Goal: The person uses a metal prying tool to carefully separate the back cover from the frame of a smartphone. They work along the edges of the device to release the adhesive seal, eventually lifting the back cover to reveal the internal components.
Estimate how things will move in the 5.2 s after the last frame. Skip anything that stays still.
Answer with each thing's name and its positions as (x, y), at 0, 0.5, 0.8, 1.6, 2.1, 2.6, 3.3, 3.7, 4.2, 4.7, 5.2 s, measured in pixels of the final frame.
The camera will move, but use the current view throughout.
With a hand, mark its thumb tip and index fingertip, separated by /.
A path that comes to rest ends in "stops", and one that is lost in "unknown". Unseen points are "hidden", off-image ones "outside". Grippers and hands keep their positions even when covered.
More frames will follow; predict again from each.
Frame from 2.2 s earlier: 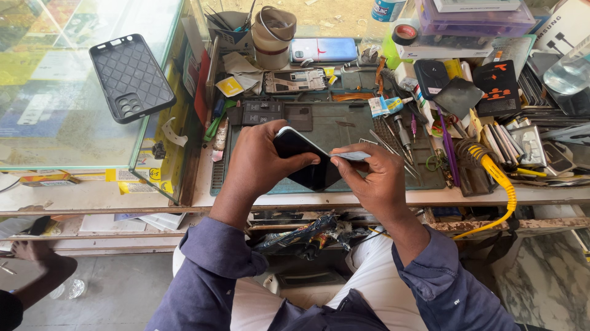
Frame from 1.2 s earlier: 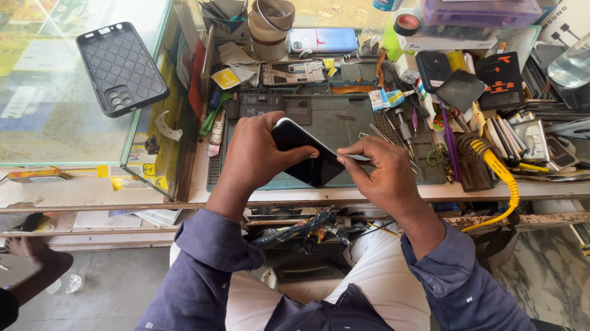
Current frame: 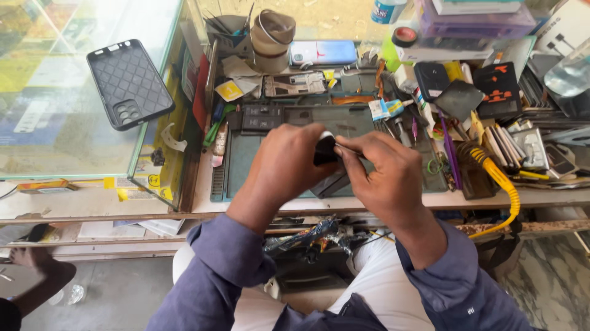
light blue smartphone: (327, 161) (333, 157) (338, 200) (328, 166) (339, 158) (337, 156) (333, 152) (351, 156) (366, 155) (375, 151) (378, 153)
flat metal pry card: (350, 150) (362, 138) (367, 147) (370, 148) (385, 152) (374, 142) (365, 149) (374, 133) (389, 145) (397, 157) (394, 156)
left hand: (340, 161)/(325, 143) (343, 163)/(324, 146) (351, 202)/(335, 176) (332, 166)/(312, 146) (348, 163)/(328, 142) (344, 166)/(326, 144) (341, 160)/(324, 141) (357, 165)/(341, 148) (366, 165)/(350, 152) (383, 161)/(359, 153) (379, 160)/(361, 157)
right hand: (340, 147)/(341, 136) (345, 141)/(350, 132) (359, 153)/(362, 143) (360, 158)/(360, 150) (371, 160)/(372, 153) (360, 152)/(362, 141) (351, 147)/(356, 142) (369, 147)/(373, 135) (381, 150)/(390, 141) (389, 150)/(393, 145) (404, 159)/(396, 142)

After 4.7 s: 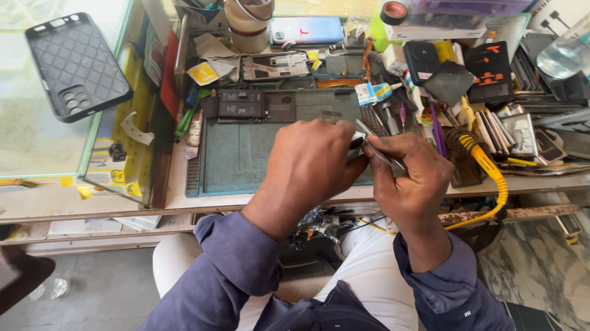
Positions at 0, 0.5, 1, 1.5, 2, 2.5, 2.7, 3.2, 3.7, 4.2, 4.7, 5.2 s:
light blue smartphone: (356, 147) (359, 150) (355, 150) (354, 152) (362, 149) (374, 158) (371, 153) (357, 153) (342, 158) (329, 143) (322, 151) (312, 154)
flat metal pry card: (380, 154) (376, 154) (368, 153) (366, 163) (368, 168) (376, 173) (395, 155) (364, 155) (328, 149) (372, 121) (368, 139) (360, 145)
left hand: (365, 158)/(339, 149) (360, 157)/(341, 154) (362, 164)/(342, 151) (367, 166)/(342, 145) (365, 157)/(349, 145) (391, 171)/(369, 153) (390, 161)/(368, 146) (388, 154)/(352, 142) (381, 162)/(341, 130) (313, 153)/(323, 129) (327, 171)/(319, 140) (329, 156)/(322, 145)
right hand: (371, 146)/(375, 141) (387, 156)/(377, 139) (376, 158)/(373, 139) (385, 160)/(373, 143) (390, 156)/(377, 144) (409, 163)/(390, 153) (405, 154)/(400, 140) (398, 162)/(379, 140) (362, 152)/(343, 135) (363, 133)/(371, 134) (354, 149)/(357, 139) (356, 147)/(356, 135)

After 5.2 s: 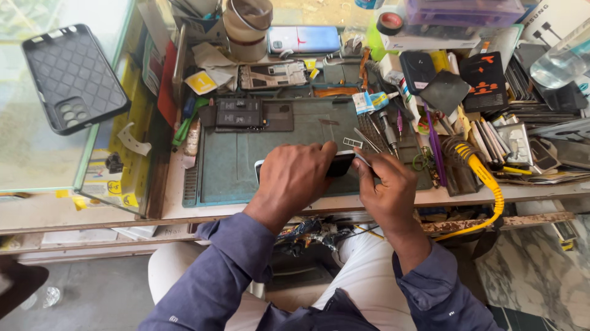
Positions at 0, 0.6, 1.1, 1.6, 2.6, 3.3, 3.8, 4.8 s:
light blue smartphone: (313, 167) (317, 168) (318, 171) (314, 170) (313, 172) (315, 170) (311, 169) (308, 196)
flat metal pry card: (362, 160) (342, 165) (353, 160) (343, 170) (346, 165) (342, 164) (326, 178) (313, 221)
left hand: (330, 170)/(324, 159) (331, 174)/(321, 161) (332, 173)/(321, 162) (334, 170)/(323, 161) (333, 174)/(321, 165) (304, 183)/(296, 164) (310, 175)/(299, 168) (290, 212)/(287, 186)
right hand: (358, 161)/(358, 149) (366, 162)/(350, 148) (368, 163)/(364, 154) (362, 165)/(350, 158) (369, 166)/(359, 160) (367, 170)/(355, 162) (353, 168)/(339, 165) (333, 216)/(327, 209)

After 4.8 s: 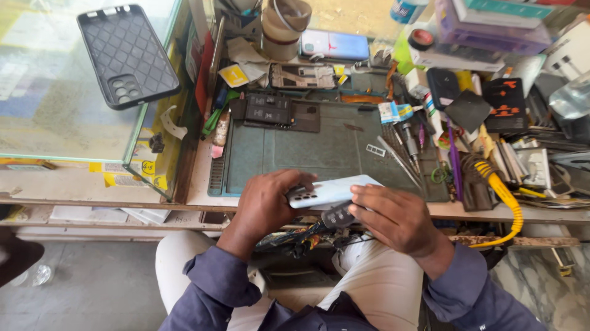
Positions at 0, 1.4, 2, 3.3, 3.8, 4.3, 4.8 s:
light blue smartphone: (334, 191) (328, 149) (324, 161) (312, 163) (310, 164) (315, 167) (324, 170)
flat metal pry card: (337, 216) (342, 133) (333, 158) (301, 144) (296, 135) (291, 136) (316, 110)
left hand: (313, 205)/(314, 180) (316, 137)/(305, 133) (326, 153)/(298, 150) (319, 156)/(292, 138) (315, 160)/(284, 100) (317, 163)/(276, 92) (327, 166)/(287, 95)
right hand: (357, 213)/(353, 205) (352, 143)/(351, 132) (353, 153)/(340, 146) (300, 150)/(292, 139) (295, 146)/(296, 135) (293, 149)/(293, 136) (311, 130)/(313, 115)

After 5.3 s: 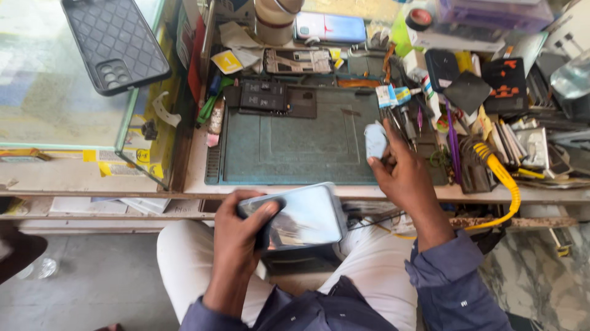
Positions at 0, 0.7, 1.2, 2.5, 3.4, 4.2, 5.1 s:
light blue smartphone: (291, 218) (286, 287) (285, 290) (290, 295) (292, 297) (328, 297) (326, 302)
flat metal pry card: (374, 141) (364, 151) stops
long thin metal spudger: (398, 135) (398, 135) (398, 135) (398, 135) (439, 105) (411, 298) (409, 323)
left hand: (274, 207)/(262, 198) (274, 268)/(266, 251) (309, 320)/(271, 255) (299, 318)/(276, 291) (298, 311)/(276, 294) (333, 310)/(308, 298) (332, 313)/(303, 309)
right hand: (373, 164)/(388, 123) (319, 320)/(296, 258) (305, 322)/(280, 263) (343, 236)/(336, 218) (440, 99)/(440, 103) (373, 294)/(373, 283) (365, 303)/(372, 299)

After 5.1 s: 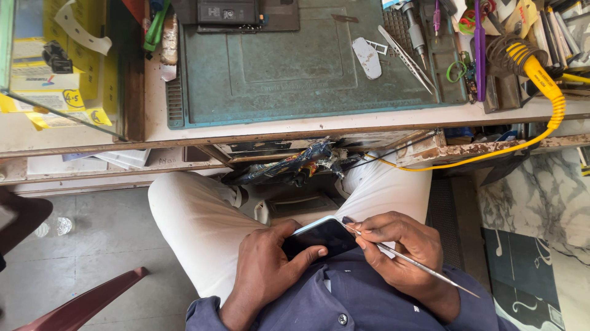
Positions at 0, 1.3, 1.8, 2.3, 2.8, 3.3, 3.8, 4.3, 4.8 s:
light blue smartphone: (320, 240) (328, 257) (326, 252) (336, 252) (334, 255) (333, 253) (336, 254) (321, 247) (311, 235)
long thin metal spudger: (412, 261) (424, 242) (399, 296) (430, 296) (439, 238) (429, 268) (427, 279) (434, 228) (428, 220)
left hand: (326, 252)/(295, 248) (331, 271)/(316, 256) (333, 268)/(309, 258) (337, 274)/(320, 259) (332, 273)/(314, 253) (333, 270)/(310, 253) (332, 273)/(317, 251) (294, 257)/(297, 238) (290, 237)/(287, 223)
right hand: (361, 241)/(370, 237) (368, 249)/(379, 246) (353, 264)/(363, 258) (370, 260)/(373, 255) (380, 251)/(382, 247) (372, 258)/(378, 253) (362, 258)/(365, 252) (381, 242)/(385, 239) (377, 237)/(381, 231)

